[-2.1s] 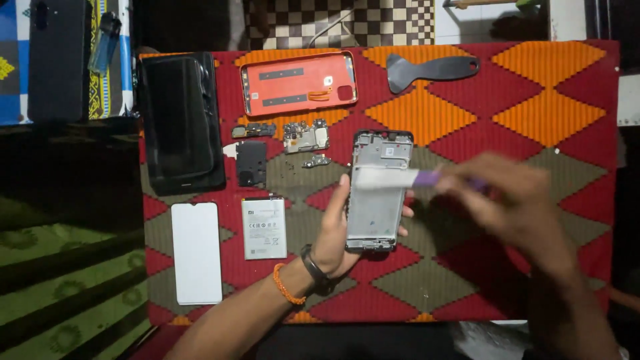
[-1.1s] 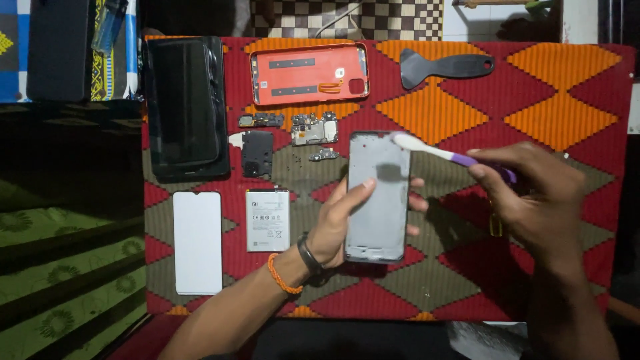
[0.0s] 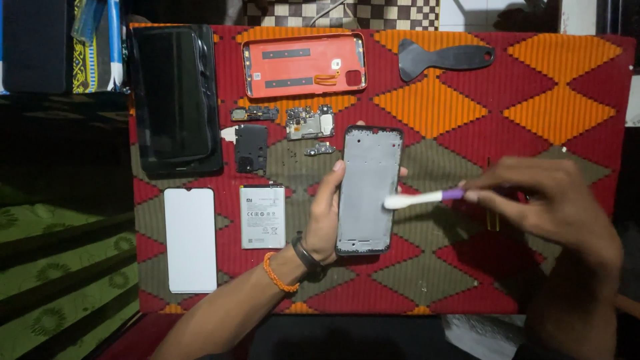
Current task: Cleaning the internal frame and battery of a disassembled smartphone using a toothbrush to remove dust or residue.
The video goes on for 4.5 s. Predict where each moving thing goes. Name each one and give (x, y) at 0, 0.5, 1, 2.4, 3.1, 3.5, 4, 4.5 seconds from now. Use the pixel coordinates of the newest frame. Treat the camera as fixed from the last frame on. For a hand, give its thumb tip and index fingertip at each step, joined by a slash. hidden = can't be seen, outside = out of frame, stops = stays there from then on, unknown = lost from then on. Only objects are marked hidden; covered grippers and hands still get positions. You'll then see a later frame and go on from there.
purple and white toothbrush: (450, 195) (430, 233) (427, 232) (494, 128) (609, 98) (557, 110) (482, 100) (475, 104)
grey phone internal frame: (369, 190) (370, 192) (365, 191) (377, 199) (379, 198) (382, 200) (382, 206) (378, 208)
left hand: (339, 162)/(392, 154) (342, 162)/(394, 155) (333, 161)/(389, 153) (345, 166)/(403, 164) (350, 164)/(408, 163) (354, 164)/(409, 163) (356, 168)/(413, 172) (349, 171)/(406, 169)
right hand: (476, 204)/(468, 196) (444, 237)/(438, 229) (443, 237)/(438, 229) (509, 141)/(508, 128) (607, 116)/(607, 113) (563, 126)/(564, 111) (496, 105)/(490, 86) (545, 110)/(543, 83)

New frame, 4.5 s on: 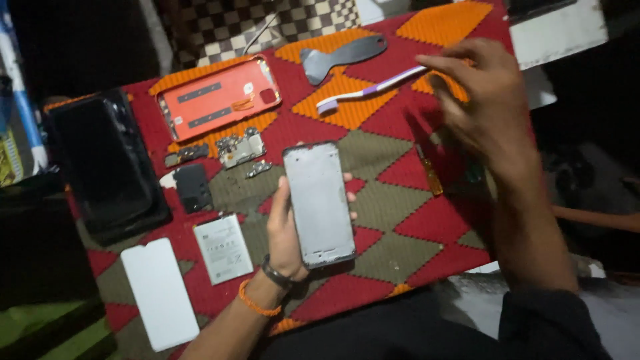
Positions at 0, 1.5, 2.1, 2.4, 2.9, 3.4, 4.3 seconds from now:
grey phone internal frame: (319, 205) (323, 227) (328, 213) (325, 212) stops
left hand: (281, 179)/(336, 162) (292, 204)/(304, 185) (344, 262)/(303, 200) (335, 269)/(320, 234) (336, 265)/(324, 264) (334, 264)/(322, 268) (335, 261)/(326, 272)
right hand: (437, 76)/(422, 54) (343, 208)/(333, 184) (344, 182)/(337, 152) (338, 180)/(331, 152) (338, 179)/(330, 152) (334, 181)/(326, 157) (339, 179)/(334, 156)

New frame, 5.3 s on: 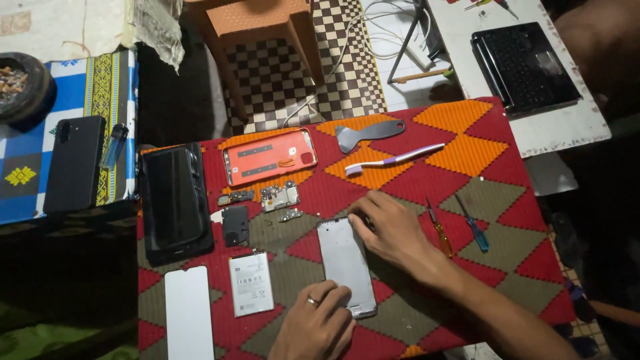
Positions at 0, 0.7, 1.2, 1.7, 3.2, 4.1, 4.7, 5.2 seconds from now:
left hand: (356, 320)/(345, 315) (354, 322)/(344, 313) (351, 325)/(347, 316) (351, 324)/(346, 316) (350, 321)/(344, 315) (346, 321)/(339, 314) (204, 332)/(150, 323) (208, 328)/(151, 316)

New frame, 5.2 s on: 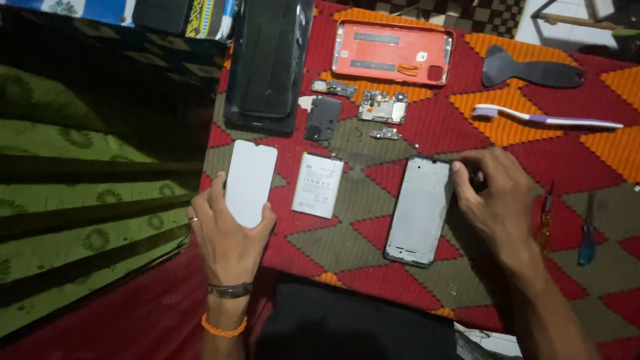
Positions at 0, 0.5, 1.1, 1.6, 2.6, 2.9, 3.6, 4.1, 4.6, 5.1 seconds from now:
grey phone internal frame: (419, 211) (423, 212) (421, 215) (422, 215) (420, 214) (419, 215) (422, 217) (399, 207) (307, 206) (303, 207)
silver phone battery: (318, 185) (318, 185) (318, 185) (317, 187) (308, 183) (316, 186) (487, 181) (506, 166) (490, 169) (482, 177)
left hand: (266, 209)/(219, 176) (266, 209)/(227, 179) (346, 205)/(310, 160) (335, 199)/(304, 158) (329, 195)/(287, 154) (336, 201)/(295, 151) (454, 241)/(419, 171) (417, 232)/(395, 168) (331, 224)/(290, 181) (372, 224)/(355, 180)
right hand: (457, 164)/(459, 162) (462, 166)/(466, 160) (461, 167)/(465, 162) (463, 165)/(466, 163) (464, 166)/(467, 164) (462, 168)/(468, 166) (523, 167)/(518, 155) (556, 153)/(546, 146) (539, 156)/(542, 146) (525, 160)/(521, 149)

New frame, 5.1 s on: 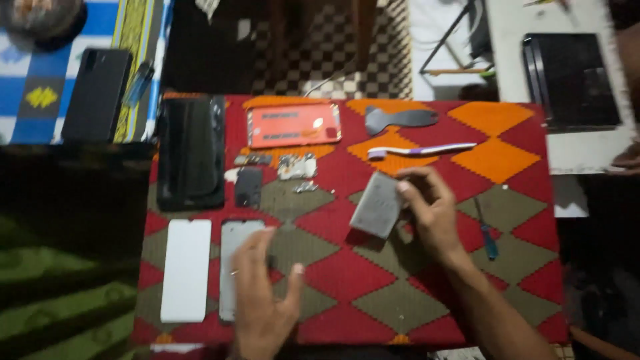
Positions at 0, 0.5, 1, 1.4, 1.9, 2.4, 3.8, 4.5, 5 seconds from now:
purple and white toothbrush: (421, 151) (421, 151) (421, 151) (421, 151) (421, 151) (421, 151) (412, 186) (407, 205) (397, 230)
silver phone battery: (378, 205) (376, 219) (367, 227) (366, 227) (367, 226) (368, 232) (353, 219) stops
left hand: (297, 267)/(272, 231) (350, 202)/(372, 178) (351, 208)/(372, 189) (350, 209)/(369, 190) (352, 215)/(362, 198) (359, 218)/(368, 204) (332, 206)/(354, 191) (336, 206)/(349, 186) (334, 205)/(353, 185)
right hand: (403, 185)/(399, 177) (394, 194)/(389, 189) (389, 197)/(379, 195) (384, 199)/(385, 203) (521, 196)/(517, 193) (479, 214)/(478, 209) (422, 192)/(419, 182) (412, 212)/(405, 202) (409, 239)/(405, 234)

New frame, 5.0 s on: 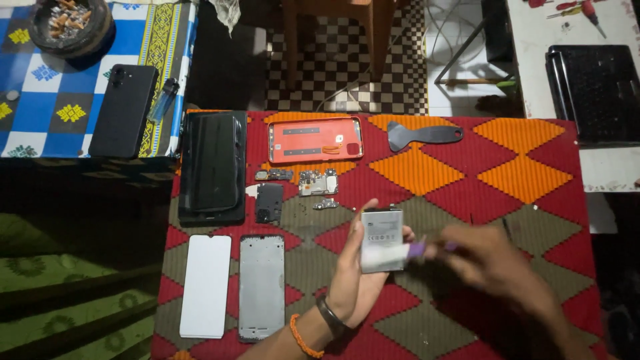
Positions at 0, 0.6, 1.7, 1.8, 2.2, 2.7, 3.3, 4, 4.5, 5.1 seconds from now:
purple and white toothbrush: (422, 250) (432, 242) (413, 262) (433, 231) (411, 258) (422, 246) (410, 266) (412, 265) (426, 251) (422, 266)
right hand: (435, 259)/(431, 254) (447, 251)/(442, 240) (431, 266)/(430, 256) (453, 244)/(449, 232) (427, 264)/(421, 261) (442, 256)/(434, 240) (424, 272)/(433, 272) (425, 270)/(421, 265) (444, 255)/(436, 241) (435, 270)/(432, 270)

